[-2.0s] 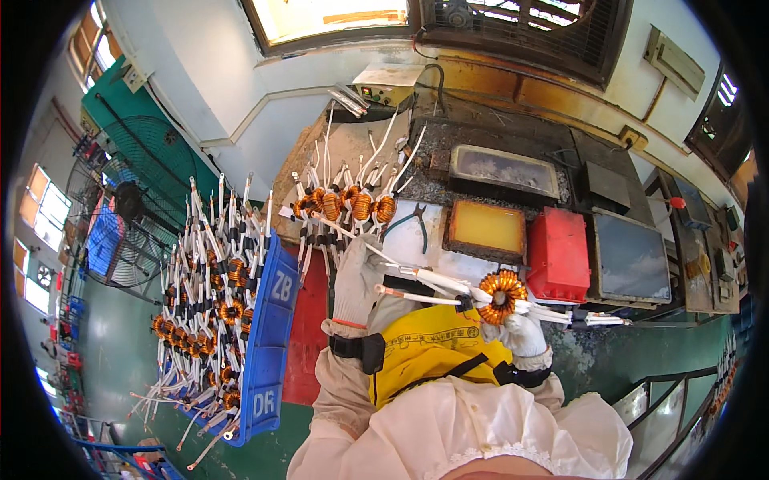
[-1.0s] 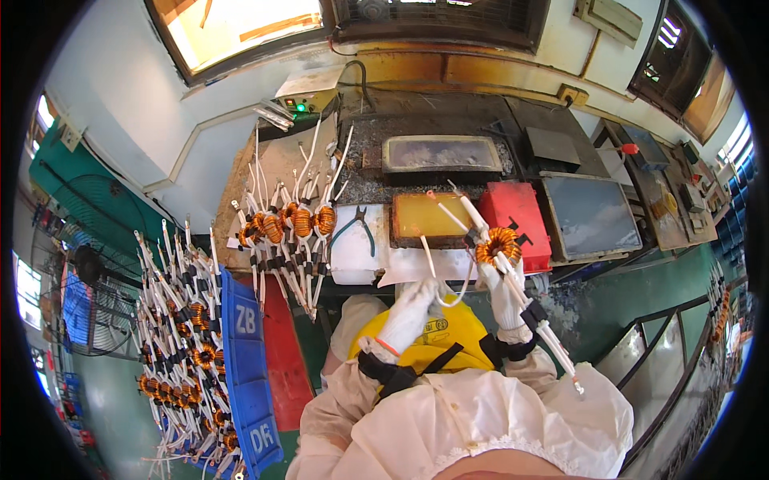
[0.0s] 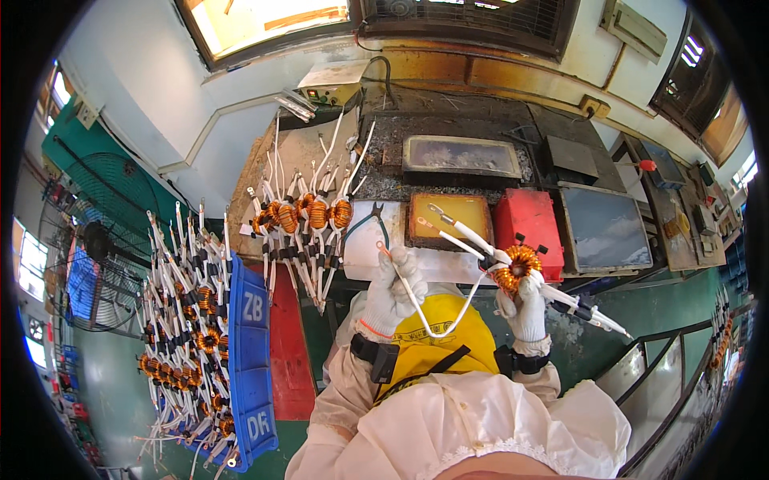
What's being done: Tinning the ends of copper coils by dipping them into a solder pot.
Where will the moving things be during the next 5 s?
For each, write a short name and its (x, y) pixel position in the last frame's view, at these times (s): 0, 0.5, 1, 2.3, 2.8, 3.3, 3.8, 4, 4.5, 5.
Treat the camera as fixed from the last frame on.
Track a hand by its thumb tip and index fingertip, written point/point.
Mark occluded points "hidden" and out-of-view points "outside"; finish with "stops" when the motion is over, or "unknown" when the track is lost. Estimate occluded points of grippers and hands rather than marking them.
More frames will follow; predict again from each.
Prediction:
copper toroidal coil with white leads: (518, 268) (518, 264) (520, 258) (502, 246) (502, 247) (517, 231) (524, 182) (523, 178) (519, 176) (516, 177)
left hand: (383, 252)/(398, 261) (392, 257)/(414, 257) (443, 287)/(443, 296) (430, 257)/(436, 274) (430, 259)/(436, 277) (440, 245)/(446, 260) (466, 200)/(471, 206) (472, 199)/(474, 204) (473, 196)/(476, 199) (473, 193)/(476, 196)
right hand: (526, 279)/(519, 271) (515, 279)/(514, 276) (511, 269)/(510, 268) (487, 254)/(496, 250) (488, 255)/(497, 252) (509, 234)/(516, 230) (531, 172)/(525, 183) (530, 166)/(525, 175) (529, 164)/(521, 171) (525, 163)/(520, 172)

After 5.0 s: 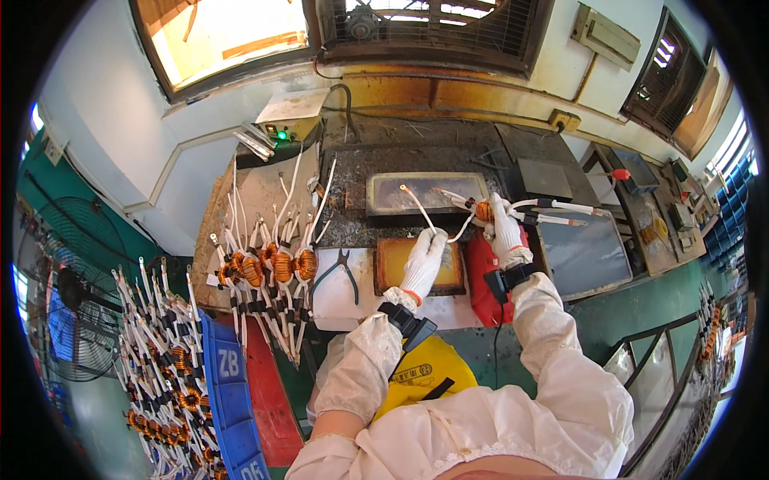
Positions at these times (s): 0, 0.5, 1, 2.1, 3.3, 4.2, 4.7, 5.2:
copper toroidal coil with white leads: (488, 211) (484, 209) (479, 209) (477, 201) (480, 200) (493, 201) (505, 205) (537, 236)
left hand: (443, 235)/(446, 238) (434, 227)/(438, 231) (424, 226)/(428, 229) (412, 224)/(417, 225) (414, 223)/(419, 225) (426, 230)/(430, 231) (432, 234)/(437, 236) (449, 234)/(457, 240)
right hand: (496, 196)/(492, 205) (490, 193)/(486, 204) (480, 196)/(478, 203) (461, 201)/(469, 203) (463, 202)/(473, 202) (476, 205)/(484, 203) (486, 210)/(493, 210) (537, 232)/(529, 235)

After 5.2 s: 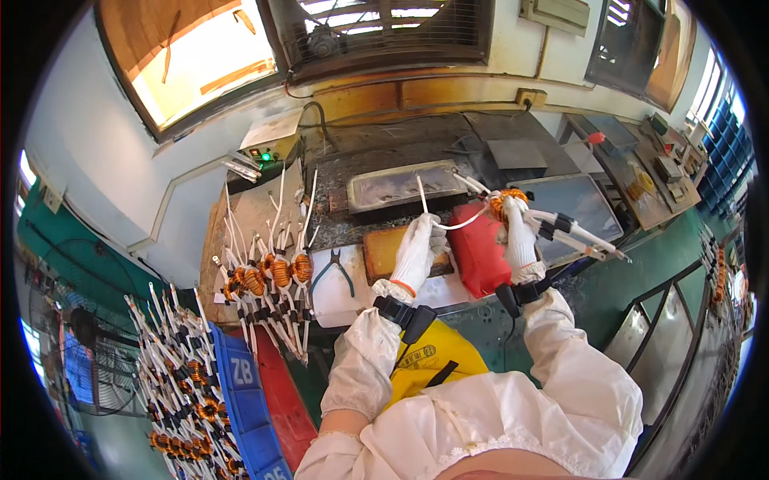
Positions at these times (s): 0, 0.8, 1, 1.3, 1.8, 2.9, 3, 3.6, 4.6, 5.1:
copper toroidal coil with white leads: (509, 204) (529, 263) (526, 271) (515, 270) (488, 254) (505, 272) (506, 272) (493, 270) (509, 282) (494, 285)
left hand: (425, 216)/(434, 221) (500, 278)/(505, 278) (502, 270)/(520, 269) (499, 265)/(518, 270) (494, 273)/(490, 259) (507, 292)/(497, 261) (507, 292)/(497, 261) (497, 298)/(490, 261) (505, 310)/(510, 290) (491, 307)/(494, 297)
right hand: (508, 200)/(502, 205) (551, 263)/(534, 248) (543, 271)/(528, 257) (532, 275)/(518, 272) (509, 290)/(504, 288) (529, 267)/(535, 241) (530, 267)/(537, 241) (581, 280)/(573, 275) (573, 253)/(566, 246) (511, 264)/(489, 260)

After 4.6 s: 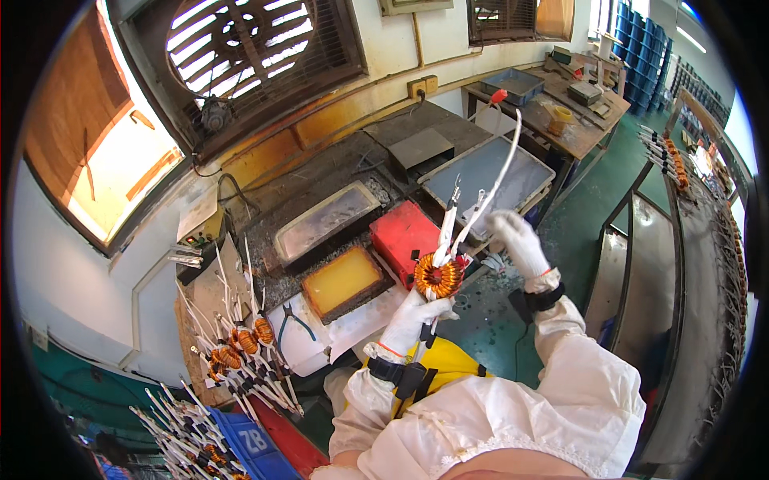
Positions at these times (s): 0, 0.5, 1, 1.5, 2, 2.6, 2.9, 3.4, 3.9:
copper toroidal coil with white leads: (437, 275) (426, 283) (378, 289) (268, 342) (231, 360) (236, 355) (234, 356) stops
left hand: (447, 301)/(448, 281) (435, 303)/(437, 292) (403, 294)/(369, 283) (285, 338)/(273, 334) (244, 353)/(237, 358) (247, 348)/(233, 362) (249, 351)/(232, 367) (252, 419)/(241, 425) outside
right hand: (496, 220)/(488, 215) (434, 257)/(414, 261) (382, 273)/(385, 265) (396, 238)/(394, 233) (403, 240)/(400, 239) (405, 241)/(403, 239) (402, 240)/(399, 239) (403, 235)/(398, 234) (405, 229)/(400, 228)

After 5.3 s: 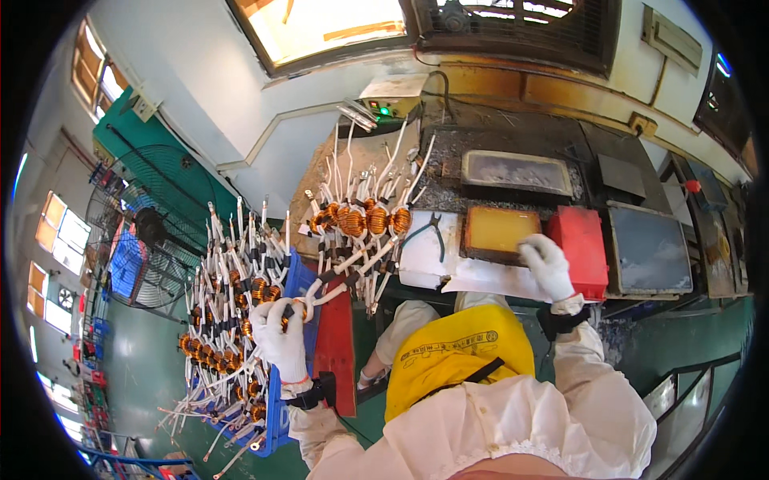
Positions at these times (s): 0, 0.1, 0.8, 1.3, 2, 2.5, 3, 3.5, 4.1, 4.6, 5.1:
copper toroidal coil with white leads: (284, 316) (282, 310) (252, 322) (217, 320) (178, 360) (211, 353) (180, 352) (217, 343) (270, 332) stops
left hand: (295, 305)/(287, 300) (292, 302)/(284, 298) (255, 312)/(246, 310) (204, 313)/(198, 313) (169, 355)/(163, 355) (196, 345)/(193, 346) (161, 348)/(158, 349) (205, 331)/(200, 332) (242, 333)/(231, 333) (225, 351)/(224, 355) (243, 355)/(231, 359)
right hand: (528, 248)/(525, 242) (516, 257)/(514, 251) (505, 285)/(501, 280) (508, 286)/(504, 281) (534, 286)/(529, 287) (520, 291)/(516, 291) (526, 291)/(524, 291) (502, 296)/(500, 293) (512, 304)/(510, 301) (504, 307)/(503, 299) (501, 306)/(500, 300)

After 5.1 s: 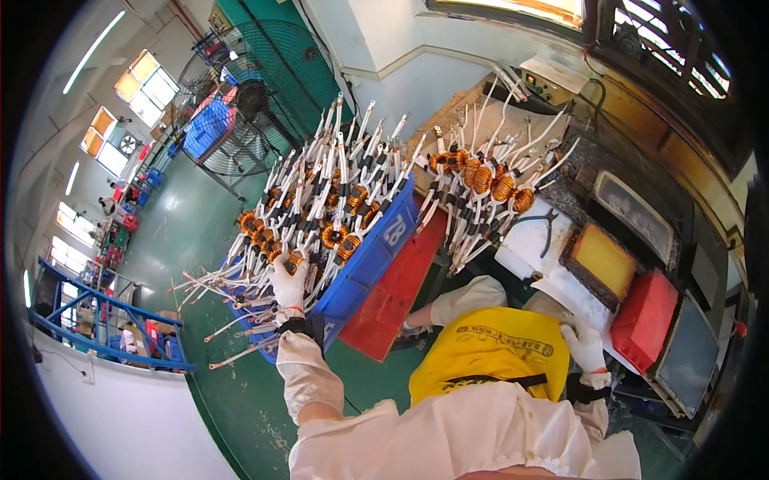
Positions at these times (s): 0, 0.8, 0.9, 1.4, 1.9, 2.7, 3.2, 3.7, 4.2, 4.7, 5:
copper toroidal coil with white leads: (291, 263) (315, 277) (387, 287) (565, 326) (595, 312) (595, 312) (594, 330) (612, 344) (641, 341) (643, 327) (639, 327)
left hand: (300, 259)/(284, 258) (302, 264)/(299, 261) (391, 277)/(388, 270) (575, 336)/(590, 313) (554, 294)/(557, 276) (560, 298)/(559, 296) (542, 270)/(554, 278) (538, 262)/(550, 267) (524, 239)/(535, 248) (580, 327)/(576, 345) (576, 291)/(571, 311)
right hand: (567, 326)/(567, 320) (552, 313)/(550, 306) (536, 313)/(535, 301) (555, 327)/(557, 307) (572, 328)/(587, 309) (574, 331)/(577, 312) (565, 342)/(581, 319) (597, 350)/(601, 328) (636, 364)/(636, 329) (629, 334)/(635, 320) (628, 338)/(631, 327)

